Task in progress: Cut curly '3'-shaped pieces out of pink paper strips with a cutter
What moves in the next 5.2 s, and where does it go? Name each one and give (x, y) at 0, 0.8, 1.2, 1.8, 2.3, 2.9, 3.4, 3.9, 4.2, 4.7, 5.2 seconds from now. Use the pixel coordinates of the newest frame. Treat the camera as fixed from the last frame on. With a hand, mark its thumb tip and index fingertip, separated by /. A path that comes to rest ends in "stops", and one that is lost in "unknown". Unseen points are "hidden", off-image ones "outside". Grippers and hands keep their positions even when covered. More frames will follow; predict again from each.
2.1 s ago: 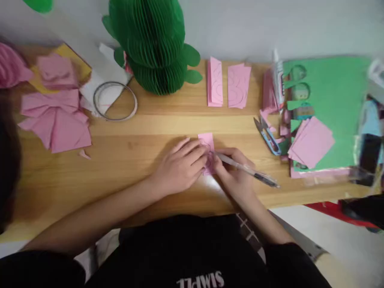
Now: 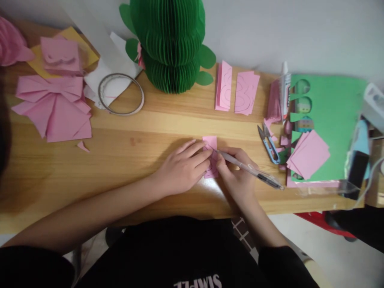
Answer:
clear pen: (248, 169) (249, 169) (250, 171) (246, 169) (245, 166) (244, 164) (244, 162) (240, 155) (242, 148) (243, 149) (265, 155)
right hand: (219, 155)/(218, 153) (218, 156)/(218, 154) (217, 156)/(218, 154) (216, 154)/(216, 151) (215, 153)/(214, 149) (215, 153)/(213, 150) (214, 150)/(211, 148) (211, 145)/(206, 142) (211, 144)/(206, 140) (212, 145)/(209, 142) (231, 144)/(230, 143)

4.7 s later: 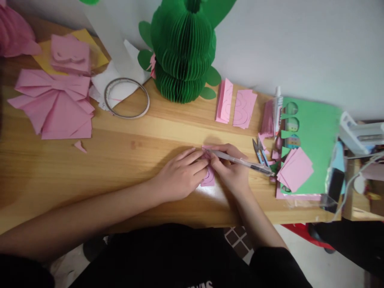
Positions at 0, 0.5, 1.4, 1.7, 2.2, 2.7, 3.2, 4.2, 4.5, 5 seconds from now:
clear pen: (239, 161) (260, 168) (234, 173) (233, 172) (239, 178) (237, 174) (249, 200) (234, 187) (240, 190) (242, 197)
right hand: (211, 154)/(208, 151) (229, 155)/(228, 154) (208, 163)/(207, 159) (208, 162)/(207, 158) (211, 168)/(211, 167) (208, 170)/(208, 167) (219, 184)/(219, 181) (206, 176)/(206, 173) (209, 177)/(211, 174) (212, 181)/(213, 181)

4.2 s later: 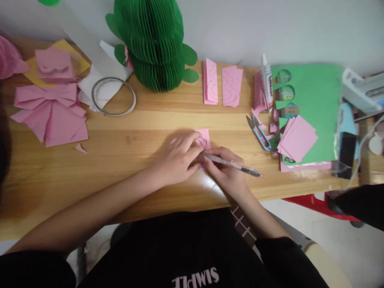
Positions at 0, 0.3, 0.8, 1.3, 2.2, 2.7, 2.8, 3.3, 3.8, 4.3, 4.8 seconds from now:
clear pen: (232, 164) (238, 166) (241, 172) (243, 173) (236, 164) (241, 165) (237, 164) (247, 160) (238, 160) (243, 161) (243, 168)
right hand: (203, 159)/(203, 156) (206, 160)/(208, 157) (210, 163)/(211, 163) (212, 165)/(212, 165) (208, 166)/(207, 164) (211, 160)/(210, 159) (208, 159)/(207, 158) (215, 155)/(216, 154) (210, 155)/(209, 152) (213, 155)/(213, 155) (215, 158)/(213, 159)

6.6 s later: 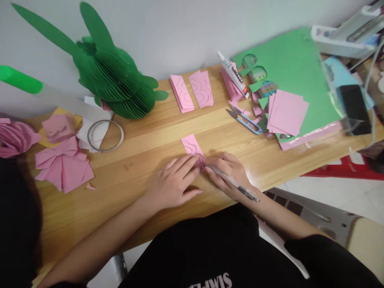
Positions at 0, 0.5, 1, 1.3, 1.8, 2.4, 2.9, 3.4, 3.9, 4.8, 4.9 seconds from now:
clear pen: (233, 182) (230, 165) (231, 163) (229, 165) (232, 177) (233, 181) (231, 173) (223, 139) (226, 146) stops
left hand: (201, 188)/(201, 168) (203, 190)/(202, 166) (203, 190)/(202, 166) (203, 189)/(202, 167) (204, 188)/(202, 168) (204, 186)/(202, 168) (204, 187)/(204, 167) (202, 183)/(203, 167) (202, 181)/(204, 168) (199, 178)/(206, 168) (199, 178)/(206, 168)
right hand: (207, 167)/(202, 163) (204, 160)/(203, 156) (204, 158)/(201, 156) (204, 159)/(200, 158) (208, 164)/(204, 162) (212, 167)/(207, 165) (207, 161)/(205, 161) (205, 156)/(206, 159) (203, 160)/(206, 162) (206, 165)/(205, 166) (206, 164)/(206, 165)

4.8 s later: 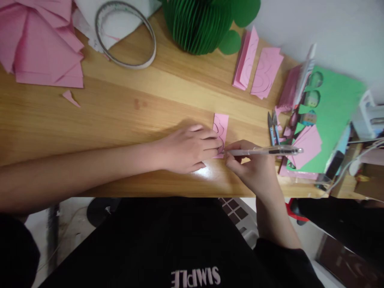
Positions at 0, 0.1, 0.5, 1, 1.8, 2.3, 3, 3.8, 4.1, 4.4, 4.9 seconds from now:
clear pen: (264, 152) (265, 151) (267, 150) (262, 155) (257, 159) (255, 162) (251, 167) (254, 168) (269, 167) (246, 190) (225, 187)
left hand: (206, 161)/(217, 155) (206, 161)/(217, 155) (206, 163)/(216, 154) (207, 161)/(217, 155) (206, 160)/(215, 154) (206, 161)/(214, 154) (206, 160)/(214, 156) (207, 160)/(215, 154) (207, 159)/(214, 154) (207, 158)/(211, 155) (197, 166)/(208, 152)
right hand: (227, 154)/(224, 154) (228, 153)/(225, 153) (228, 147)/(228, 150) (226, 155)/(222, 156) (224, 158)/(218, 157) (222, 159)/(217, 158) (219, 161)/(213, 156) (221, 162)/(215, 157) (234, 157)/(232, 155) (231, 168)/(227, 156) (219, 170)/(213, 157)

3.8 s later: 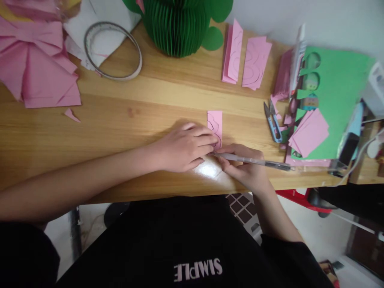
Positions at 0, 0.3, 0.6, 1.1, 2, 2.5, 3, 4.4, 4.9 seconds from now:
clear pen: (253, 161) (268, 158) (248, 184) (228, 183) (223, 195) (228, 220) (302, 105) hidden (246, 71)
pink paper strip with traced curves: (215, 132) (215, 132) (215, 132) (213, 133) (215, 150) (215, 184) (360, 8) hidden (255, 54)
pink curly 3-shaped paper template: (214, 134) (214, 134) (214, 134) (212, 136) (183, 139) (181, 142) (181, 144) (189, 153) (189, 153)
left hand: (206, 158)/(213, 152) (205, 157)/(212, 151) (205, 156)/(209, 152) (197, 165)/(206, 150) (181, 169)/(185, 147) (181, 169)/(183, 151) (177, 156)/(182, 144) (233, 116)/(239, 105) unknown
right hand: (219, 158)/(213, 154) (232, 152)/(230, 150) (230, 164)/(225, 151) (219, 167)/(212, 154) (218, 180)/(214, 170) (229, 202)/(227, 205) (359, 53)/(345, 38) unknown

